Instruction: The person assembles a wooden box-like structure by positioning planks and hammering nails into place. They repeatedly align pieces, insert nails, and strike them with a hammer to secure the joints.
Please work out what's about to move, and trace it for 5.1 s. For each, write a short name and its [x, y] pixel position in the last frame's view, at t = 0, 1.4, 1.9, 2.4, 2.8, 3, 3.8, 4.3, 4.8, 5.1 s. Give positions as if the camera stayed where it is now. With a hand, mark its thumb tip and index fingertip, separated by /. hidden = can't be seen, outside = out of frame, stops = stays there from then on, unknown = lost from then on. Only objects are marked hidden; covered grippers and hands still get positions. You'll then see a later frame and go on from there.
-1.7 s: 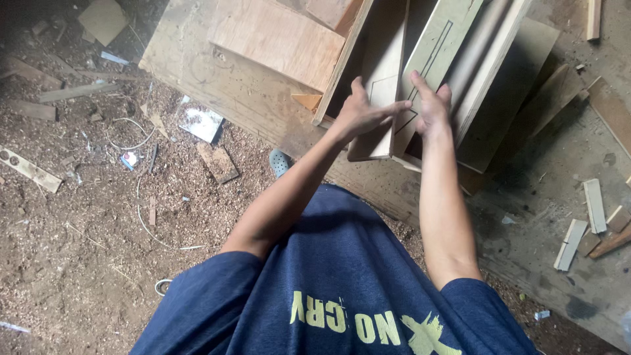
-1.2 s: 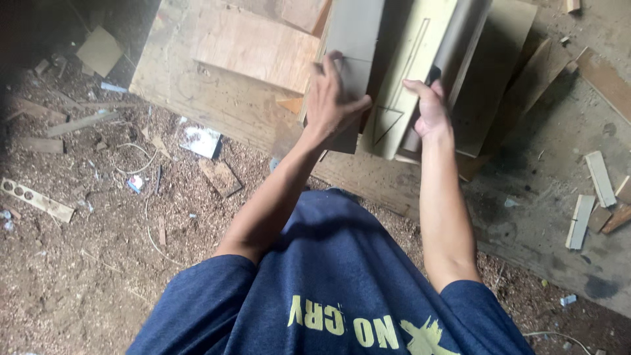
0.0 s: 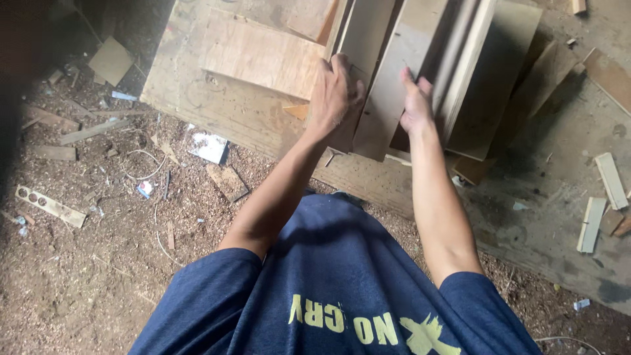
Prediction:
grey plank with drawn rectangle: [363, 49] [359, 67] [352, 83] [354, 82] [353, 80] [348, 87] [351, 90] [354, 77] [355, 64] [360, 73]
plain grey plank: [402, 59] [406, 67] [395, 85] [397, 86] [397, 83] [393, 88] [392, 93] [399, 81] [396, 70] [397, 82]
left hand: [356, 82]/[341, 60] [327, 76]/[326, 54] [334, 163]/[311, 91] [334, 158]/[311, 104] [334, 159]/[327, 115] [331, 155]/[312, 105] [333, 153]/[319, 110] [349, 136]/[334, 89] [372, 146]/[359, 93] [344, 102]/[348, 75]
right hand: [406, 73]/[402, 75] [383, 85]/[419, 84] [380, 123]/[396, 93] [373, 117]/[397, 97] [362, 126]/[390, 98] [360, 122]/[388, 97] [359, 125]/[386, 97] [373, 131]/[382, 115] [390, 116]/[407, 107] [375, 121]/[384, 103]

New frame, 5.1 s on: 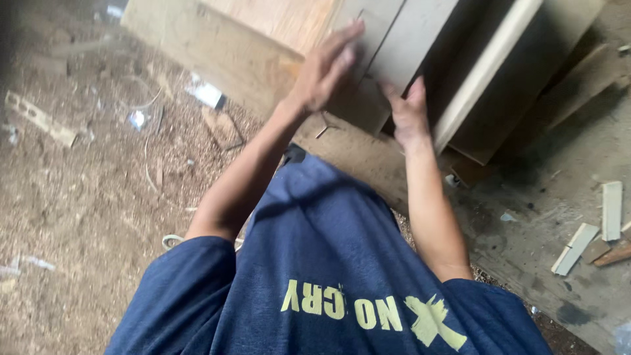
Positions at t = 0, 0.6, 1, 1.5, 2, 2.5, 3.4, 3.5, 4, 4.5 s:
grey plank with drawn rectangle: [373, 25] [357, 45] [350, 48] [350, 48] [347, 30] [347, 20] [358, 28] stops
plain grey plank: [412, 41] [400, 58] [397, 64] [391, 57] [389, 50] [390, 34] [403, 44] [402, 49] [400, 56] [400, 56]
wooden box frame: [439, 44] [439, 44] [439, 44] [439, 44] [412, 57] [412, 45] [429, 51] [427, 56] [412, 70] [412, 70]
left hand: [351, 57]/[359, 26] [350, 93]/[347, 24] [328, 81]/[313, 25] [295, 93]/[295, 89] [284, 70]/[298, 55] [298, 27]/[297, 14] [299, 68]/[307, 46] [292, 70]/[302, 53] [323, 119]/[317, 121] [326, 136]/[322, 131]
right hand: [381, 85]/[393, 66] [365, 98]/[386, 73] [400, 72]/[422, 66] [369, 121]/[372, 126] [430, 104]/[446, 97] [452, 62]/[461, 58] [445, 99]/[452, 98] [452, 94]/[471, 94] [338, 123]/[339, 121] [330, 135]/[329, 127]

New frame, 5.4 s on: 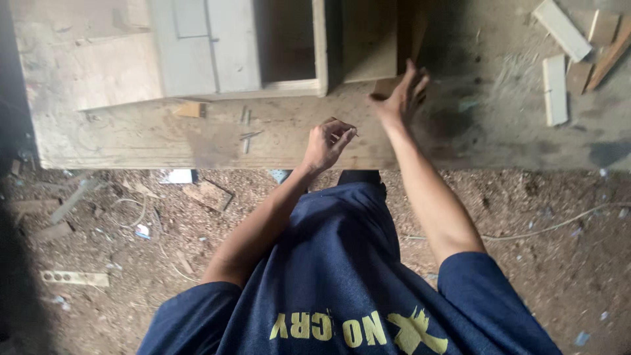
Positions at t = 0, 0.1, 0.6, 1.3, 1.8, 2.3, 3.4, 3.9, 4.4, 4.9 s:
red claw hammer: [378, 105] [378, 105] [378, 105] [378, 105] [378, 105] [344, 62] [187, 71] [158, 80] [164, 96] [161, 112]
wide olive plywood board: [370, 39] [370, 39] [377, 23] [279, 1] stops
brown plank: [412, 35] [410, 45] [508, 3] stops
small metal nail: [353, 133] [356, 130] [379, 105] [380, 101] [333, 117] [228, 152] [127, 108] [138, 108] [140, 109] [143, 108]
left hand: [353, 130]/[353, 130] [356, 126]/[354, 125] [377, 105]/[372, 107] [381, 102]/[377, 101] [335, 119]/[334, 118] [228, 154]/[227, 151] [128, 113]/[126, 107] [137, 115]/[135, 109] [139, 112]/[140, 110] [143, 112]/[140, 109]
right hand: [370, 98]/[412, 62] [392, 93]/[427, 61] [379, 66]/[393, 57] [421, 52]/[422, 47] [390, 69]/[391, 67] [326, 92]/[343, 73] [189, 82]/[193, 77] [156, 88]/[159, 81] [178, 111]/[186, 103] [181, 124]/[161, 98]

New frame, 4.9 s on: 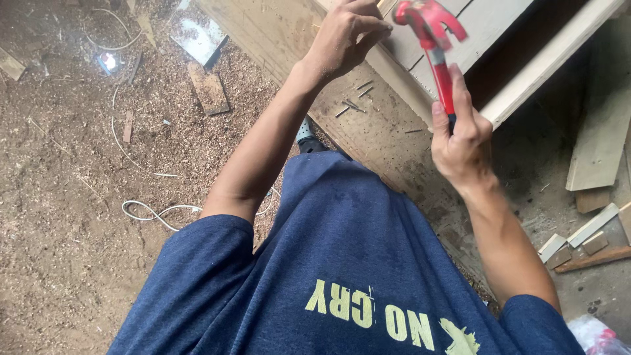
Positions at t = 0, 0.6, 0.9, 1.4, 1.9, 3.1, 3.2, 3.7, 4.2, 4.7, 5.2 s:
red claw hammer: [441, 74] [439, 76] [432, 75] [436, 77] [496, 47] [447, 73] [430, 77] [452, 74] [426, 70] [411, 83] [467, 58]
left hand: [386, 33]/[388, 28] [384, 36]/[387, 30] [382, 40]/[388, 30] [390, 44]/[385, 21] [396, 68]/[388, 26] [384, 51]/[385, 24] [383, 50]/[382, 23] [383, 50]/[385, 24] [383, 47]/[384, 16] [383, 48]/[385, 20] [385, 49]/[384, 14]
right hand: [436, 98]/[452, 63] [433, 103]/[450, 69] [426, 107]/[444, 72] [429, 109]/[444, 77] [450, 68]/[481, 60] [435, 94]/[440, 108] [420, 96]/[427, 107] [426, 97]/[433, 99] [418, 101]/[418, 104] [406, 101]/[416, 113] [437, 87]/[444, 97]

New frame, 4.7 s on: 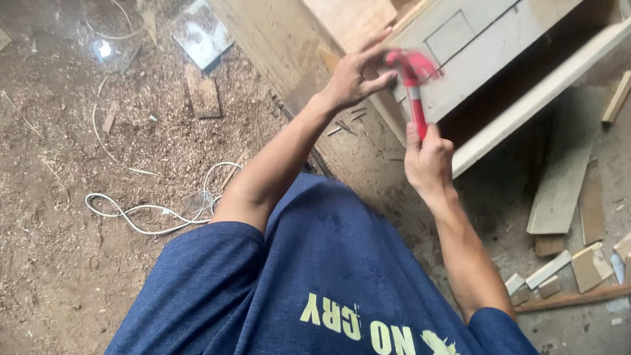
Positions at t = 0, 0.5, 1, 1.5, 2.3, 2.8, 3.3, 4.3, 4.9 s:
red claw hammer: [416, 106] [470, 94] [458, 95] [465, 86] [447, 92] [449, 103] [499, 90] [433, 104] [438, 100]
right hand: [414, 122]/[419, 135] [445, 115]/[448, 125] [447, 112]/[451, 126] [440, 111]/[440, 125] [440, 119]/[442, 126] [453, 109]/[456, 120] [464, 109]/[467, 121] [433, 111]/[440, 104] [436, 112]/[443, 115]

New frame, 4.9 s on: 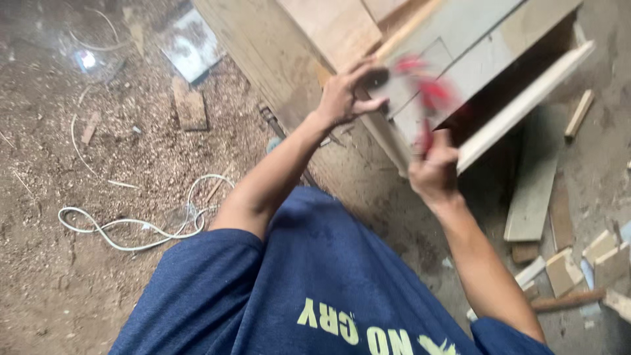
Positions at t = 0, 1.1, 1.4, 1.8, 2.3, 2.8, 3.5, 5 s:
grey plank with drawn rectangle: [449, 39] [449, 39] [430, 64] [420, 73] [408, 39] stops
plain grey plank: [480, 65] [480, 65] [493, 67] [483, 76] [441, 61] stops
wooden box frame: [485, 93] [485, 93] [498, 96] [490, 98] [474, 75] stops
red claw hammer: [427, 120] [458, 95] [441, 92] [436, 92] [472, 73] [465, 75] [480, 66] [415, 78]
left hand: [388, 100]/[385, 67] [399, 115]/[389, 57] [401, 119]/[396, 68] [395, 109]/[381, 56] [376, 80]/[374, 92] [373, 79]/[372, 90] [381, 83]/[347, 51] [371, 81]/[346, 52]
right hand: [426, 131]/[431, 133] [407, 126]/[446, 105] [401, 125]/[438, 95] [403, 123]/[438, 88] [433, 86]/[451, 97] [427, 87]/[445, 97] [450, 80]/[458, 84] [411, 93]/[419, 91]

